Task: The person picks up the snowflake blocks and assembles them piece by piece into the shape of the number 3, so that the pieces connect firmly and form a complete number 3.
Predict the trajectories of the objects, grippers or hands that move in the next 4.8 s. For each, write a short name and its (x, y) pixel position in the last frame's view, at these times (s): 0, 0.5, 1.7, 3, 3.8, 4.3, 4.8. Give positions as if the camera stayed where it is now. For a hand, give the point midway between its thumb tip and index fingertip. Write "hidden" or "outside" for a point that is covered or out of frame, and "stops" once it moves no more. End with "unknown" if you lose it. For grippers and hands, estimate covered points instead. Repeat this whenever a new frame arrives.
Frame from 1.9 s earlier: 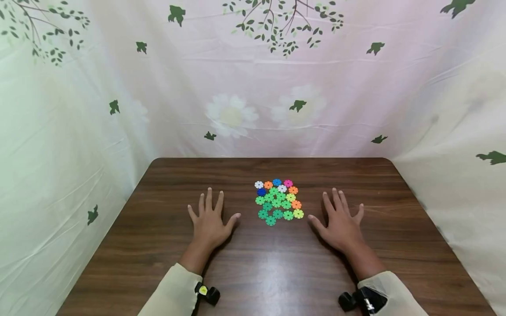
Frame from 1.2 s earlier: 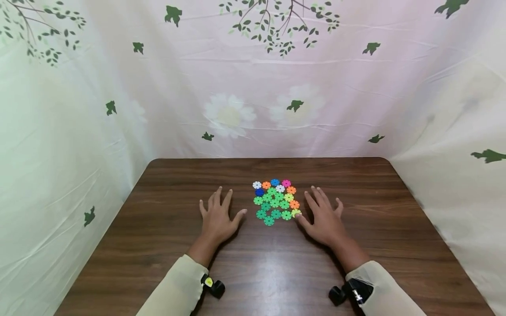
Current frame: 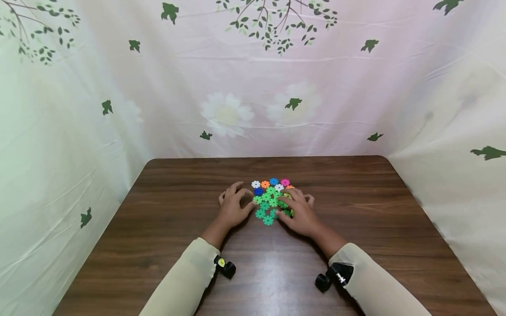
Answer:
left hand: (258, 202) (264, 213) stops

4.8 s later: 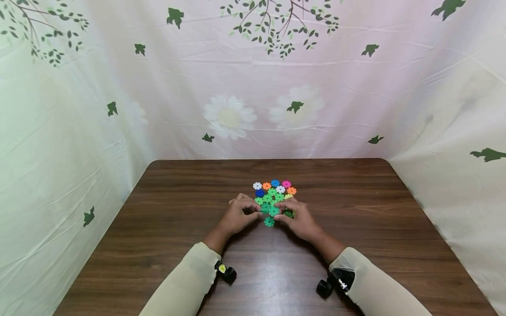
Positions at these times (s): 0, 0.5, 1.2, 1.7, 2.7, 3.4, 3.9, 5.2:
dark green snowflake block: (269, 222) (269, 222) (269, 222) (269, 222) (269, 222) (271, 220) (272, 221) (275, 208)
right hand: (277, 213) (276, 214) (276, 215) (276, 215) (271, 222) (274, 224) (277, 224) (282, 210)

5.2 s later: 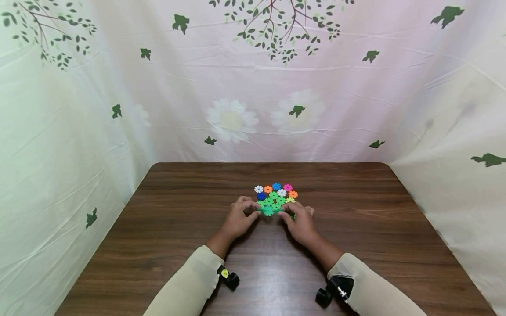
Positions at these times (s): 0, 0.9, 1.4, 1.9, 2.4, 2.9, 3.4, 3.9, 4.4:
dark green snowflake block: (262, 212) (263, 214) (265, 216) (261, 214) (257, 217) (255, 219) (253, 217) (250, 214) hidden
dark green snowflake block: (268, 212) (269, 213) (271, 216) (268, 213) (263, 216) (262, 216) (260, 214) (258, 209) hidden
dark green snowflake block: (277, 212) (277, 213) (277, 216) (275, 212) (270, 214) (269, 213) (266, 212) (263, 208) hidden
left hand: (264, 212) (266, 216) (269, 218) (269, 215) (274, 217) (273, 217) (270, 215) (266, 210) (265, 209)
right hand: (283, 214) (283, 217) (283, 219) (282, 216) (278, 218) (281, 217) (283, 215) (275, 211) (271, 213)

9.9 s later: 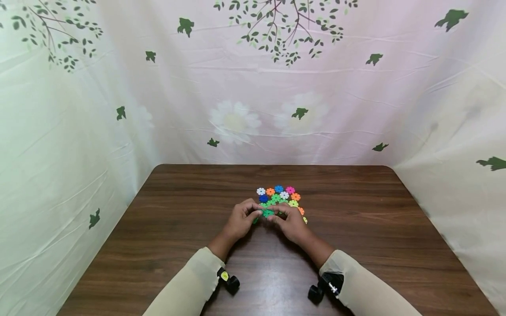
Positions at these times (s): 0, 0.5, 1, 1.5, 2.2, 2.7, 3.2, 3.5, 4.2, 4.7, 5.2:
light green snowflake block: hidden hidden (285, 210) (285, 210) (285, 210) (282, 207) (280, 208) (280, 204) (276, 203) (273, 206) (272, 208)
right hand: (271, 215) (271, 213) (277, 209) stops

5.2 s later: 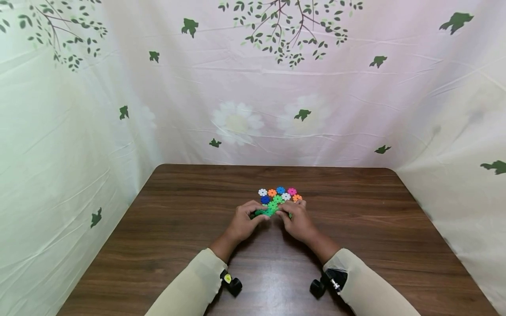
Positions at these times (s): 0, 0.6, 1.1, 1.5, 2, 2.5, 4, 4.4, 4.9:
dark green snowflake block: (268, 212) (265, 209) (261, 205) (259, 204) (258, 204) (258, 204) (258, 205) (259, 206) (262, 208)
light green snowflake block: (274, 210) (272, 206) (266, 201) (264, 199) (263, 198) (264, 200) (263, 200) (264, 200) (268, 203)
left hand: (273, 214) (272, 209) (267, 203) (265, 201) (265, 200) (266, 202) (265, 203) (267, 203) (269, 205)
right hand: (280, 214) (279, 210) (281, 207) (283, 206) (284, 206) (286, 206) (289, 207) (288, 208) (284, 202)

